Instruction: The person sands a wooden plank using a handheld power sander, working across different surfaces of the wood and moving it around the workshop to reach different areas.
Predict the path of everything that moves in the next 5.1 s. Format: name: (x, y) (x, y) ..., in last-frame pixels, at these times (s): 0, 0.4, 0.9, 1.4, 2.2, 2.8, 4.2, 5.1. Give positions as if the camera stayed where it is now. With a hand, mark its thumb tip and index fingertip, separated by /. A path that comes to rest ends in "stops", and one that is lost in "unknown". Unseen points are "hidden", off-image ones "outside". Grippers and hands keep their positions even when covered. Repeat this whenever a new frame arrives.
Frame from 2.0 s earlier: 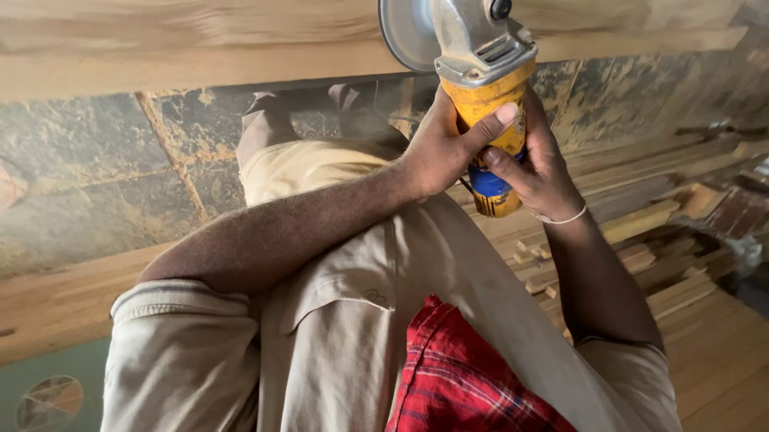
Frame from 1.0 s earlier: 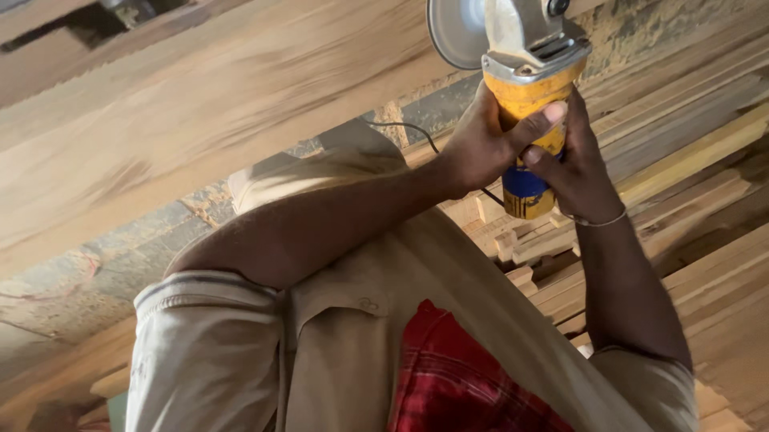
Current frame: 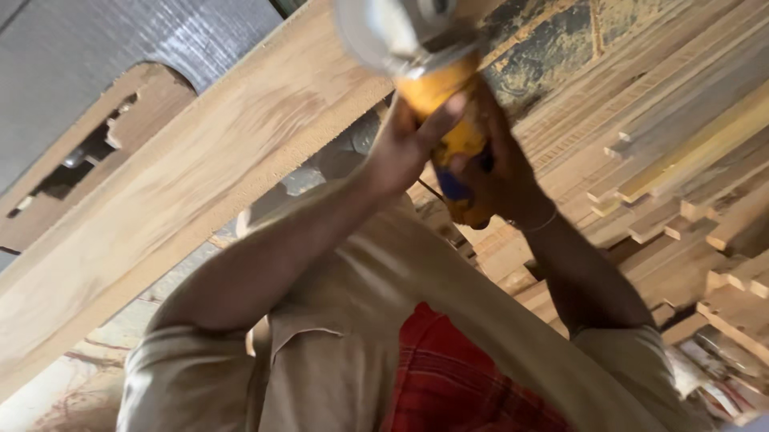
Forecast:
yellow handheld power sander: (437, 90) (423, 120) (428, 113) (427, 121) (419, 116) (320, 149) outside (247, 205)
left hand: (459, 106)/(457, 100) (445, 136)/(442, 113) (442, 125)/(434, 112) (438, 134)/(430, 120) (448, 144)/(428, 112) (346, 165)/(341, 135) outside (277, 228)/(282, 183)
right hand: (452, 163)/(480, 79) (445, 191)/(465, 113) (448, 181)/(469, 102) (448, 194)/(467, 116) (436, 195)/(459, 108) (361, 218)/(357, 126) (44, 421)/outside (286, 276)/(264, 178)

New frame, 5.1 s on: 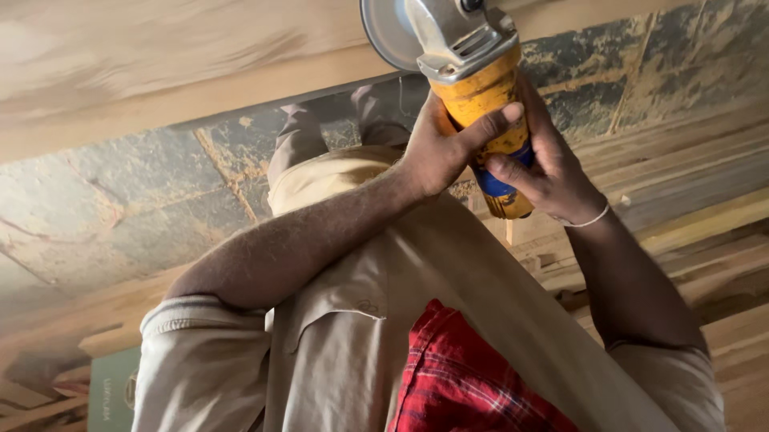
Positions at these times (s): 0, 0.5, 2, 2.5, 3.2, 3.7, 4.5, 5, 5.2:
yellow handheld power sander: (478, 90) (610, 59) (681, 50) (677, 45) (574, 44) (392, 80) (119, 153) (363, 118) (443, 100)
left hand: (509, 116)/(503, 87) (642, 81)/(611, 55) (706, 77)/(661, 59) (706, 74)/(664, 49) (601, 68)/(577, 47) (418, 100)/(406, 66) (120, 166)/(144, 121) (392, 142)/(381, 100) (475, 126)/(454, 83)
right hand: (491, 165)/(508, 70) (608, 128)/(641, 47) (677, 124)/(692, 66) (669, 117)/(705, 53) (575, 126)/(626, 32) (417, 165)/(439, 58) (183, 215)/(144, 121) (383, 197)/(398, 99) (454, 178)/(481, 85)

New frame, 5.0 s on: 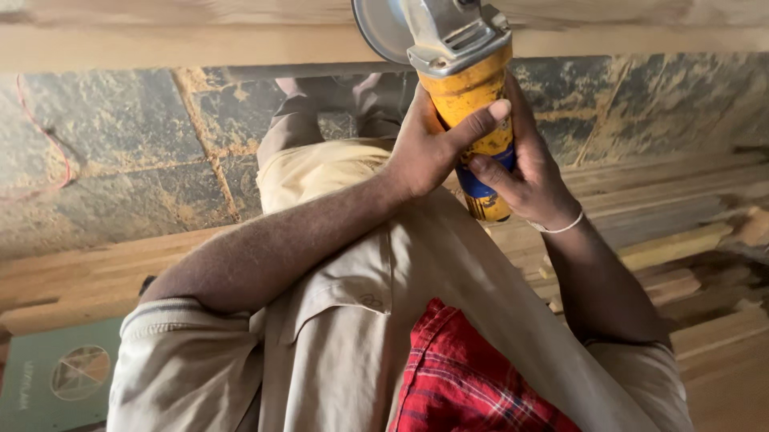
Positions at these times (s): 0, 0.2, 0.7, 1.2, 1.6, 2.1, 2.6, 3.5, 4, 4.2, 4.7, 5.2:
yellow handheld power sander: (466, 86) (533, 85) (686, 77) outside outside (717, 64) (563, 93) (386, 82) (608, 80) (612, 78) (353, 96) (156, 140)
left hand: (497, 111)/(476, 76) (564, 110)/(537, 75) (724, 105)/(671, 79) outside (527, 66)/outside (427, 42)/outside (478, 181)/(456, 126) (421, 106)/(407, 77) (638, 109)/(615, 72) (644, 108)/(597, 78) (392, 121)/(383, 83) (190, 160)/(190, 122)
right hand: (473, 162)/(505, 74) (533, 156)/(569, 78) (677, 147)/(712, 79) outside (766, 162)/outside (668, 130)/(725, 77) (537, 173)/(592, 84) (421, 174)/(436, 58) (576, 170)/(648, 67) (582, 165)/(649, 69) (390, 182)/(386, 73) (242, 211)/(172, 110)

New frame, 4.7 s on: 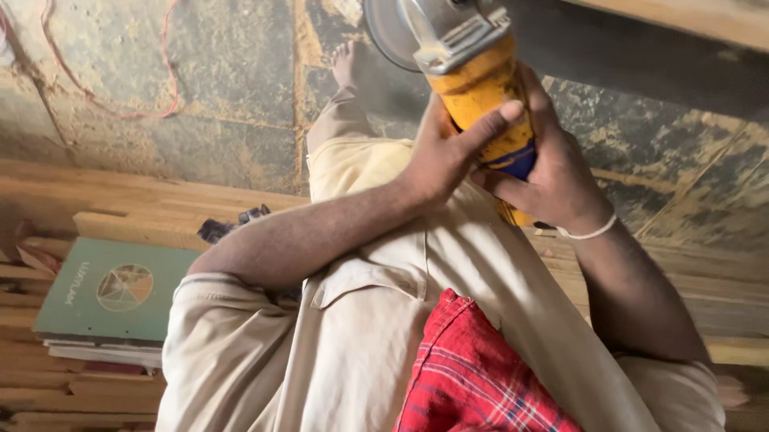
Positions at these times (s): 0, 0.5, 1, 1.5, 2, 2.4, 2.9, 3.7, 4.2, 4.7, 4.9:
yellow handheld power sander: (475, 82) (286, 74) (545, 90) (704, 110) (386, 68) (313, 45) (669, 127) (699, 126) (411, 88) (139, 59) (139, 59)
left hand: (508, 114)/(501, 79) (312, 100)/(314, 68) (568, 123)/(556, 88) (732, 146)/(684, 107) (418, 104)/(414, 71) (337, 79)/(339, 49) (694, 162)/(672, 131) (713, 160)/(689, 120) (446, 121)/(443, 89) (162, 76)/(181, 45) (157, 68)/(173, 40)
right hand: (478, 174)/(522, 65) (332, 164)/(321, 47) (517, 177)/(598, 81) (637, 180)/(727, 118) (403, 167)/(428, 56) (349, 151)/(374, 35) (620, 207)/(727, 124) (645, 206)/(760, 127) (425, 182)/(462, 74) (234, 144)/(182, 26) (234, 137)/(181, 24)

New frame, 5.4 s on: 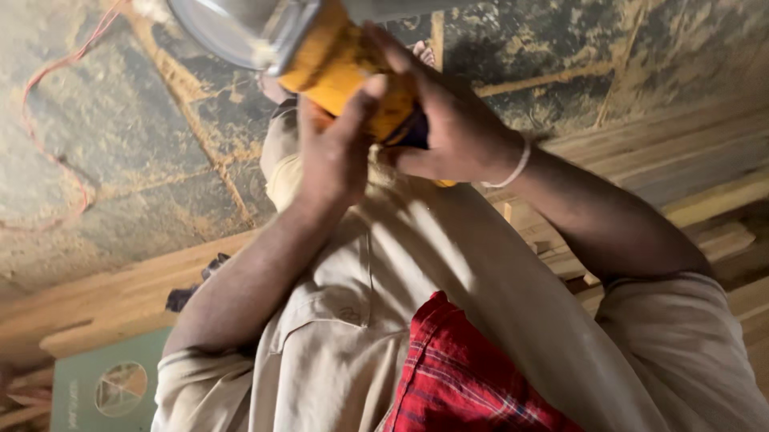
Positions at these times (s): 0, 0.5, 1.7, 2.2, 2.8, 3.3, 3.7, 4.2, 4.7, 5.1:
yellow handheld power sander: (330, 62) (655, 28) (368, 81) (426, 66) (702, 39) (660, 53) (460, 112) (326, 138) (535, 94) (663, 70)
left hand: (368, 88)/(351, 53) (681, 49)/(652, 17) (410, 104)/(401, 71) (463, 93)/(449, 62) (730, 60)/(688, 25) (689, 79)/(642, 45) (502, 141)/(493, 104) (361, 164)/(348, 133) (571, 119)/(554, 91) (699, 95)/(673, 57)
right hand: (380, 148)/(376, 46) (621, 118)/(720, 17) (413, 168)/(410, 54) (446, 160)/(470, 66) (660, 125)/(758, 26) (619, 137)/(706, 41) (475, 189)/(505, 91) (385, 210)/(382, 119) (530, 177)/(584, 81) (635, 156)/(720, 58)

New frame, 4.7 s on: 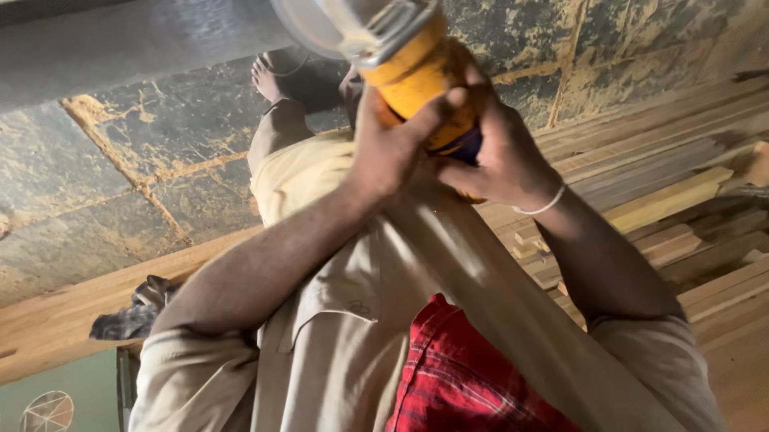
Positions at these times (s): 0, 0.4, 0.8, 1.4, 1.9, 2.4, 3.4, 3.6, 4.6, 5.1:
yellow handheld power sander: (415, 70) (550, 39) (674, 37) (486, 64) (188, 168) outside (101, 206) (152, 186) (499, 81) (423, 96)
left hand: (451, 95)/(439, 66) (584, 65)/(562, 26) (730, 7)/(685, 5) (516, 99)/(493, 57) (244, 194)/(240, 153) outside (133, 223)/(123, 179) (190, 203)/(168, 161) (531, 100)/(498, 59) (448, 127)/(423, 82)
right hand: (427, 160)/(452, 51) (536, 132)/(597, 23) (641, 75)/outside (478, 156)/(511, 55) (269, 247)/(218, 158) (44, 307)/outside (165, 264)/(125, 182) (208, 246)/(184, 163) (500, 147)/(520, 60) (436, 171)/(453, 89)

